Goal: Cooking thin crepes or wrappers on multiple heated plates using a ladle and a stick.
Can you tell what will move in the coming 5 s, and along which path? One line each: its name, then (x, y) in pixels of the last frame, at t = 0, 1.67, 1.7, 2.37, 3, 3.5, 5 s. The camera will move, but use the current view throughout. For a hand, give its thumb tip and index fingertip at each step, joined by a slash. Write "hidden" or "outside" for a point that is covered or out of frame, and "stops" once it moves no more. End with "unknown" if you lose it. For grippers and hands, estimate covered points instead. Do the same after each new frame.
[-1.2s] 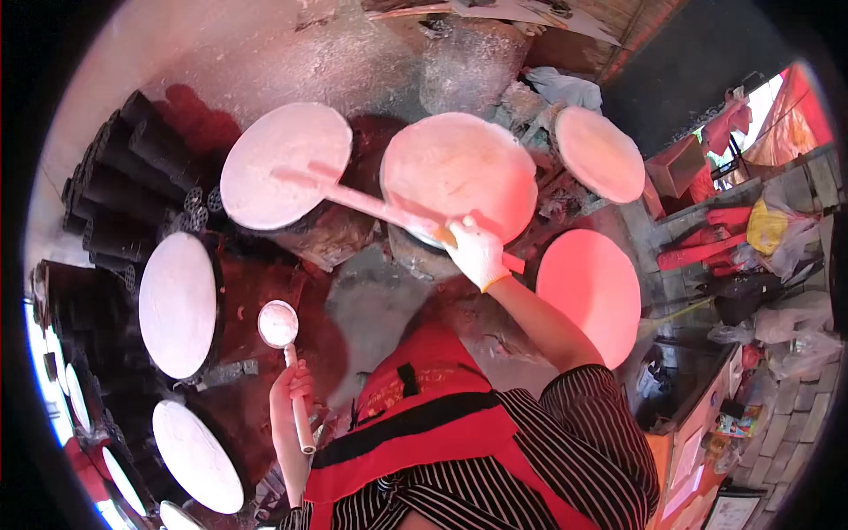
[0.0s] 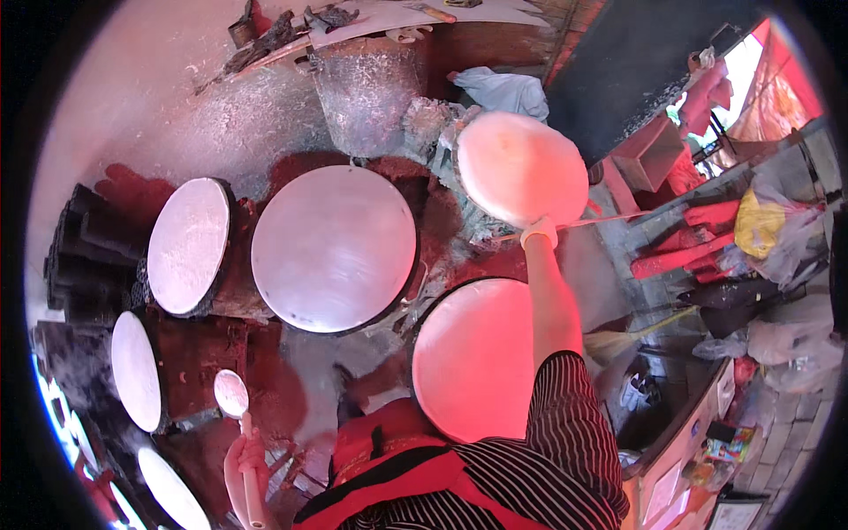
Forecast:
metal ladle with wooden handle: (245, 424) outside outside hidden outside (205, 408) (224, 275)
long flat wooden spreading stick: (583, 223) outside outside outside outside (282, 306) (353, 256)
left hand: (238, 437)/(249, 431) outside outside unknown
right hand: (531, 215)/(538, 217) outside outside outside (335, 528)/outside (408, 393)/(391, 370) (340, 273)/(359, 259)

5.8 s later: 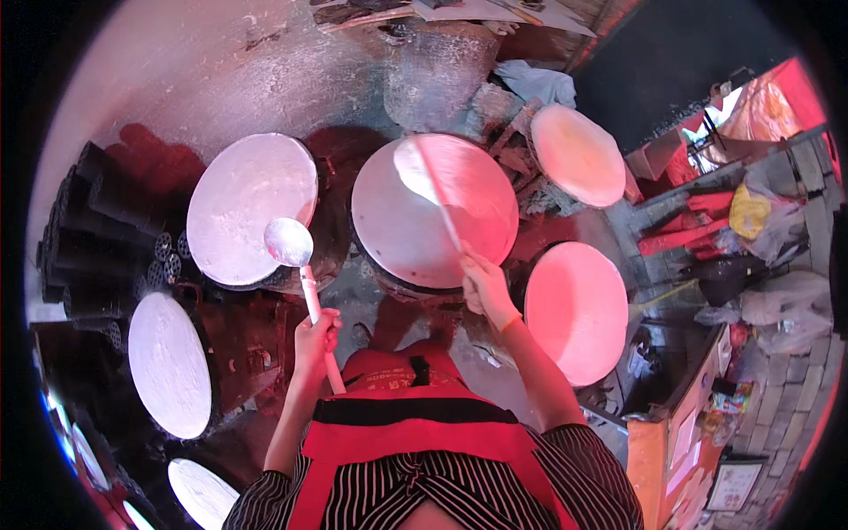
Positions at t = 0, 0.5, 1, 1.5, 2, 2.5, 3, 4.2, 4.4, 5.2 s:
metal ladle with wooden handle: (306, 281) (311, 325) (331, 369) (334, 376) (306, 354) (268, 424) (289, 402) (374, 359) (369, 350) (385, 324)
long flat wooden spreading stick: (445, 215) (440, 216) (430, 226) (468, 253) (493, 301) (355, 219) (440, 260) (460, 229) (513, 252) (474, 245)
left hand: (330, 315)/(335, 313) (341, 340)/(341, 348) (362, 381)/(362, 377) (363, 389)/(361, 381) (323, 380)/(326, 373) (290, 444)/(296, 436) (309, 426)/(314, 417) (393, 383)/(394, 384) (382, 373)/(387, 373) (389, 350)/(391, 351)
right hand: (466, 261)/(462, 248) (479, 248)/(469, 231) (483, 255)/(466, 247) (538, 294)/(521, 285) (498, 361)/(486, 348) (349, 224)/(352, 215) (431, 269)/(416, 272) (471, 254)/(469, 239) (504, 279)/(506, 262) (486, 297)/(479, 281)

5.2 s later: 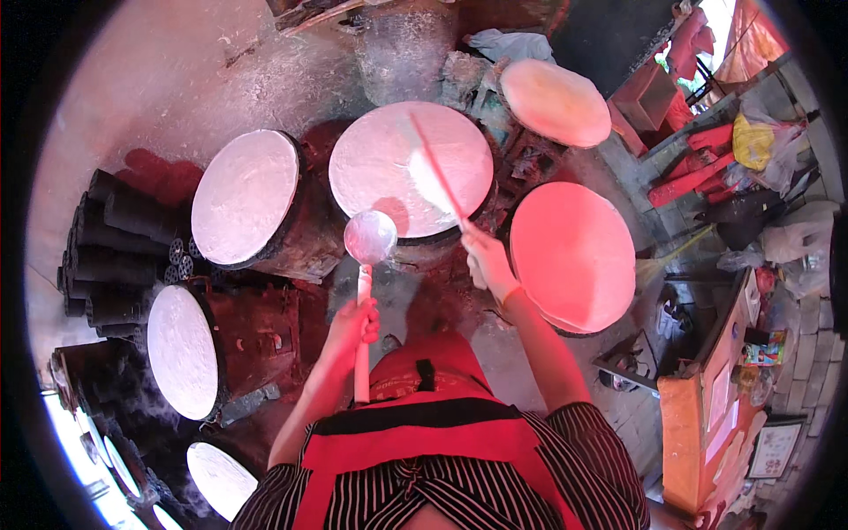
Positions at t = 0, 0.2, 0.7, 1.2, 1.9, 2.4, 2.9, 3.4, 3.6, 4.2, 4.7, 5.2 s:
metal ladle with wooden handle: (364, 276) (366, 235) (350, 237) (321, 316) (419, 344) (431, 294) (399, 166) (455, 182) (553, 200) (614, 249) (595, 225) (471, 364)
long flat wooden spreading stick: (448, 192) (462, 218) (481, 227) (422, 279) (517, 295) (690, 64) (627, 141) (637, 156) (633, 214) (626, 304) (629, 290) (594, 248)
thin round crepe: (572, 256) (572, 256) (572, 256) (572, 256) (572, 256) (624, 116) (553, 106) stops
left hand: (370, 300)/(373, 302) (372, 252)/(370, 254) (345, 262)/(358, 257) (329, 334)/(325, 334) (409, 363)/(424, 359) (424, 315)/(435, 311) (397, 182)/(404, 187) (457, 200)/(458, 203) (552, 229)/(543, 222) (614, 270)/(609, 264) (597, 254)/(591, 256) (485, 374)/(482, 387)
right hand: (467, 241)/(460, 228) (478, 273)/(476, 259) (480, 258)/(477, 241) (440, 346)/(450, 319) (573, 311)/(575, 305) (674, 69)/(679, 81) (592, 142)/(590, 146) (631, 178)/(615, 180) (659, 264)/(647, 247) (620, 355)/(623, 337) (624, 315)/(619, 301) (591, 258)/(588, 246)

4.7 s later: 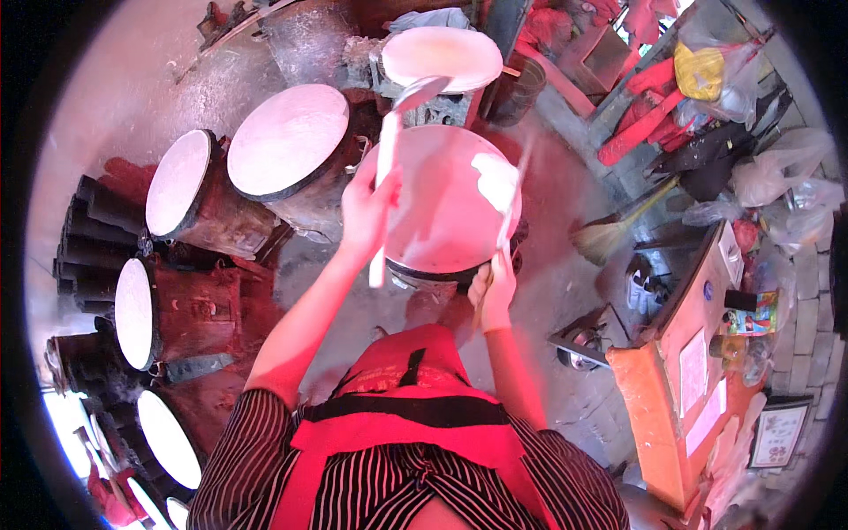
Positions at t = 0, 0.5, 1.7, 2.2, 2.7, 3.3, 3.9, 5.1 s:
metal ladle with wooden handle: (390, 139) (307, 301) (342, 362) (336, 374) (332, 356) (280, 332) (247, 360) (324, 323)
long flat wooden spreading stick: (506, 225) (453, 182) (445, 212) (453, 206) (459, 237) (436, 269) (365, 244) (456, 259)
left hand: (397, 168)/(399, 174) (323, 312)/(319, 325) (362, 361)/(364, 352) (356, 370)/(357, 360) (356, 365)/(357, 354) (292, 350)/(302, 341) (260, 374)/(267, 362) (342, 350)/(346, 334)
right hand: (498, 254)/(499, 241) (447, 192)/(452, 182) (481, 236)/(470, 224) (507, 231)/(490, 226) (518, 283)/(503, 271) (420, 314)/(407, 299) (358, 251)/(360, 244) (471, 305)/(465, 290)

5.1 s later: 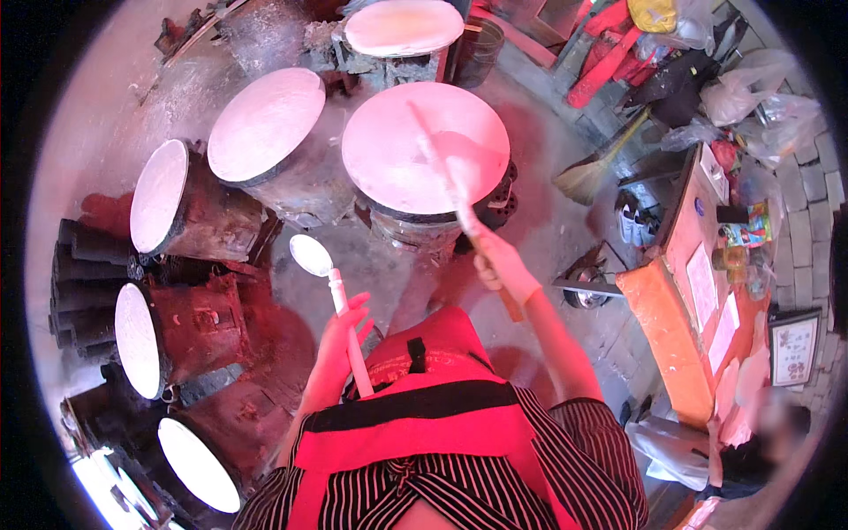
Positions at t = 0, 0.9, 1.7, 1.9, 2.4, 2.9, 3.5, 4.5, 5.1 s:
metal ladle with wooden handle: (337, 288) (350, 266) (352, 241) (384, 199) (337, 214) (251, 337) (160, 347) (126, 308) (150, 302)
long flat wooden spreading stick: (457, 199) (434, 177) (445, 199) (466, 215) (457, 204) (239, 206) (147, 201) (128, 188) (145, 29)
thin round crepe: (159, 195) (159, 195) (159, 195) (159, 195) (159, 195) (159, 195) (159, 195) (174, 200) (162, 140)
left hand: (361, 310)/(360, 296) (358, 290)/(360, 292) (360, 264)/(360, 267) (390, 210)/(390, 213) (339, 232)/(345, 231) (258, 335)/(260, 338) (165, 350)/(167, 345) (127, 312)/(131, 305) (155, 305)/(158, 302)
right hand: (481, 240)/(471, 229) (438, 206)/(432, 198) (467, 236)/(462, 225) (469, 249)/(470, 234) (469, 239)/(469, 222) (296, 221)/(300, 212) (174, 193)/(182, 184) (153, 160)/(162, 155) (171, 62)/(178, 59)

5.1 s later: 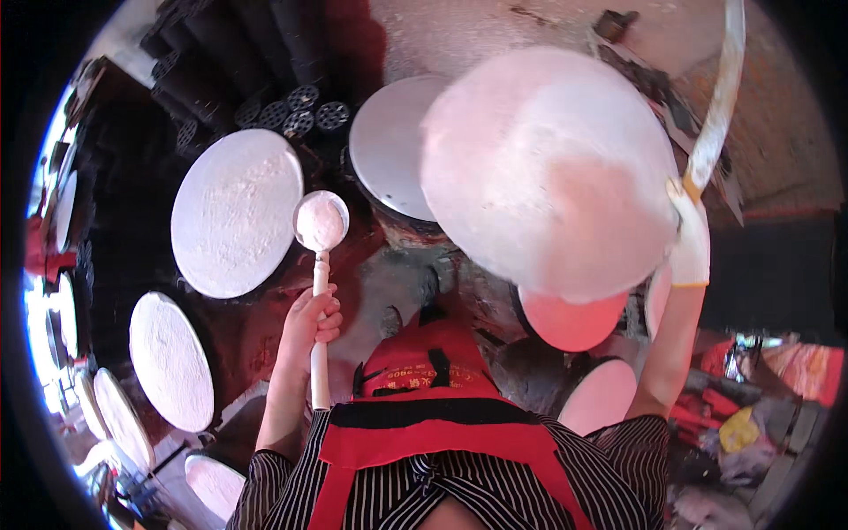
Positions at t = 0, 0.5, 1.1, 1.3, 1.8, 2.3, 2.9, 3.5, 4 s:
metal ladle with wooden handle: (321, 269) (398, 297) (437, 393) (419, 418) (332, 468) (394, 435) (407, 432) outside (345, 526)
long flat wooden spreading stick: (719, 106) (755, 260) (631, 275) (642, 250) (633, 281) (644, 296) (698, 279) (298, 529) outside
thin round crepe: (549, 172) (725, 338) (675, 306) (677, 307) (669, 308) (674, 307) (678, 314) hidden hidden
left hand: (328, 293)/(332, 286) (395, 309)/(398, 309) (426, 410)/(441, 399) (418, 440)/(418, 428) (330, 481)/(336, 474) (383, 464)/(382, 447) (401, 448)/(413, 440) outside (347, 529)/(345, 527)
right hand: (672, 184)/(666, 176) (757, 328)/(759, 325) (644, 312)/(650, 308) (650, 302)/(657, 297) (643, 317)/(643, 319) (654, 331)/(657, 331) (667, 332)/(671, 326) (344, 501)/(327, 500) (325, 529)/outside

